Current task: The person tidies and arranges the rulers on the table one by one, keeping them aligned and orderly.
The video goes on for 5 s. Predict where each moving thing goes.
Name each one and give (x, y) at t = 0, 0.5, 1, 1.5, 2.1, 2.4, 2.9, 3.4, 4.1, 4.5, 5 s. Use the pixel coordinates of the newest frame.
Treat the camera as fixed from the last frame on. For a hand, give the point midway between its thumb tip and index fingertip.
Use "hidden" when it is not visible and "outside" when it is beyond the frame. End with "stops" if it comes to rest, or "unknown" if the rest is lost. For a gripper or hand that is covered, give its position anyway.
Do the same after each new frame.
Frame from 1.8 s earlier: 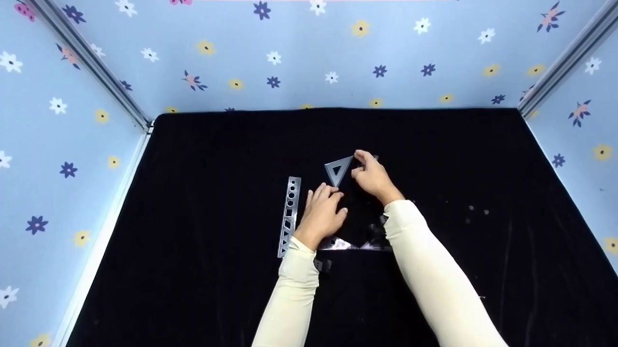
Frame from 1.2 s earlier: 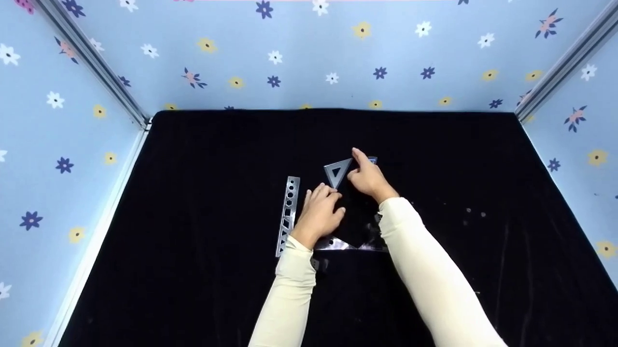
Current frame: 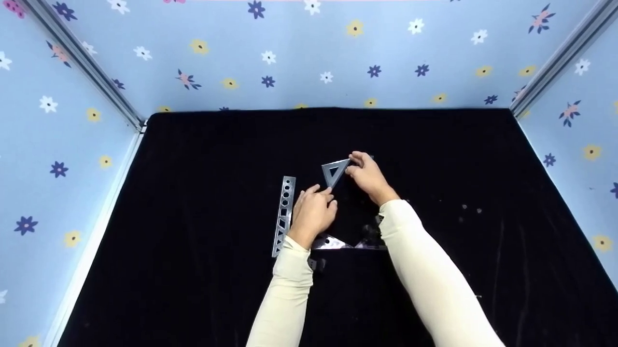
clear gray set square: (333, 172) (335, 172) (339, 171) (343, 174) (347, 179) (349, 181) stops
right hand: (342, 157) (345, 156) (352, 155) (357, 160) (362, 170) (363, 175) (363, 175) (362, 178) stops

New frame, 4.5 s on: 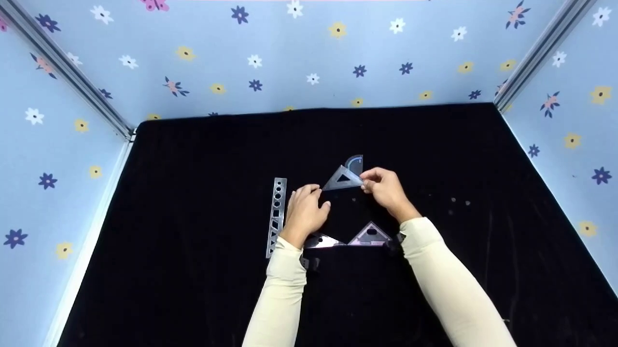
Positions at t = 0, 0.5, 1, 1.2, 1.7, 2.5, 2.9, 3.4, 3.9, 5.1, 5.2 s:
clear gray set square: (343, 178) (343, 180) (345, 183) (345, 182) (350, 187) (368, 195) (371, 197) (376, 198) (383, 198) (397, 202) (400, 204)
left hand: (318, 192) (317, 191) (317, 193) (318, 192) (321, 193) (339, 199) (343, 199) (346, 200) (353, 200) (364, 201) (366, 202)
right hand: (356, 177) (357, 176) (358, 177) (359, 178) (365, 184) (383, 193) (388, 198) (393, 200) (401, 200) (409, 208) (412, 209)

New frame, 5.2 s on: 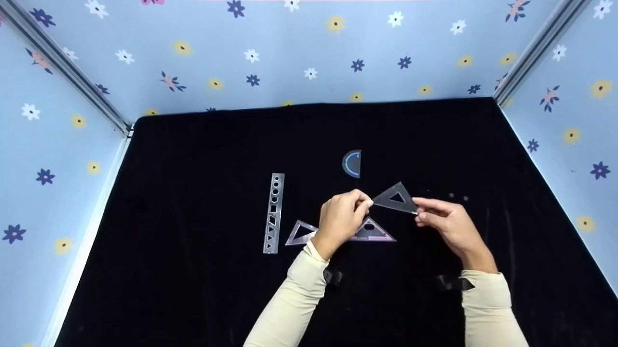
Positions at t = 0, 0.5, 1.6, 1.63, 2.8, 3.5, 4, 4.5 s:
clear gray set square: (397, 199) (408, 203) (416, 212) (417, 212) (420, 223) stops
left hand: (363, 198) (374, 206) (385, 221) (385, 221) (389, 230) stops
right hand: (409, 204) (422, 207) (431, 212) (431, 212) (435, 221) (435, 219) (435, 220) (437, 224)

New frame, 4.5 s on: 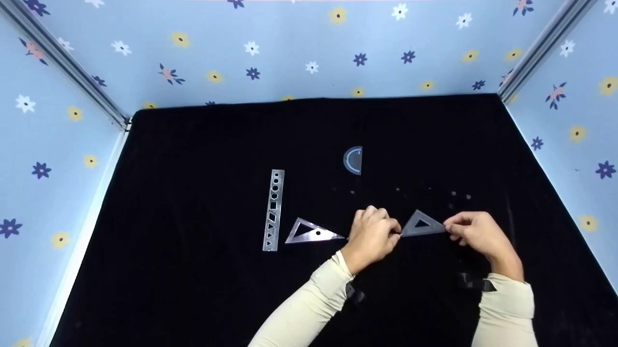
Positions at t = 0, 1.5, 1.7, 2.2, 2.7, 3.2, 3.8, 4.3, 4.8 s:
left hand: (392, 228) (388, 218) (381, 213) (362, 202) (357, 190) (353, 186) (356, 187) (358, 186) (360, 185)
right hand: (438, 222) (442, 213) (442, 212) (441, 210) (442, 210) (442, 211) (443, 211) (440, 203) (413, 188)

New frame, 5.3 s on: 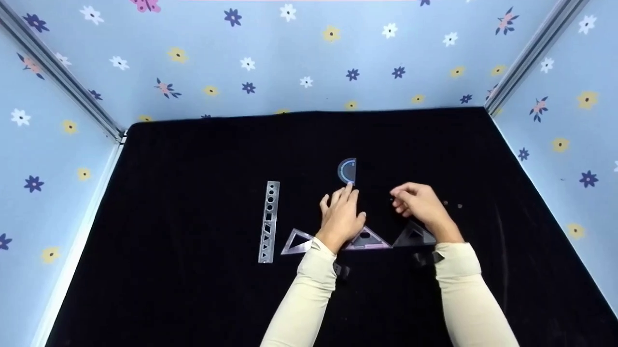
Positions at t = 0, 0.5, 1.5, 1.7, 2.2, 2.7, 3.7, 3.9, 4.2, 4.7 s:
blue semicircular protractor: (348, 171) (348, 171) (349, 173) (351, 173) (351, 175) (353, 176) (360, 178) stops
right hand: (386, 190) (371, 179) (366, 173) (365, 169) (362, 166) (361, 166) (367, 169) (370, 171) stops

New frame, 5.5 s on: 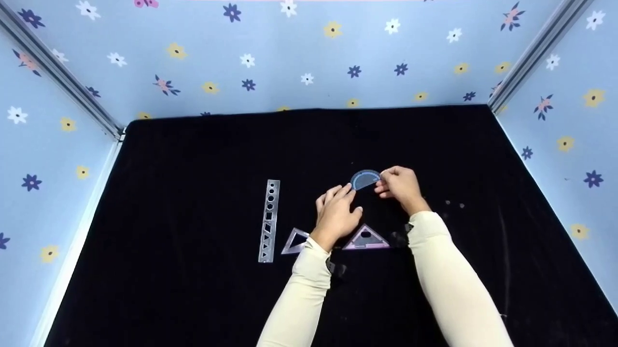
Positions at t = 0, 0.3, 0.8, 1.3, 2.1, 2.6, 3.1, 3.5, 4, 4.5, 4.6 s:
left hand: (351, 194) (350, 193) (351, 192) (350, 191) (347, 186) (346, 184) (347, 182) (348, 182) (346, 181) (346, 185) (348, 186)
right hand: (374, 171) (376, 171) (375, 171) (374, 171) (371, 172) (371, 172) (372, 173) (375, 175) (375, 178) (378, 182) (380, 182)

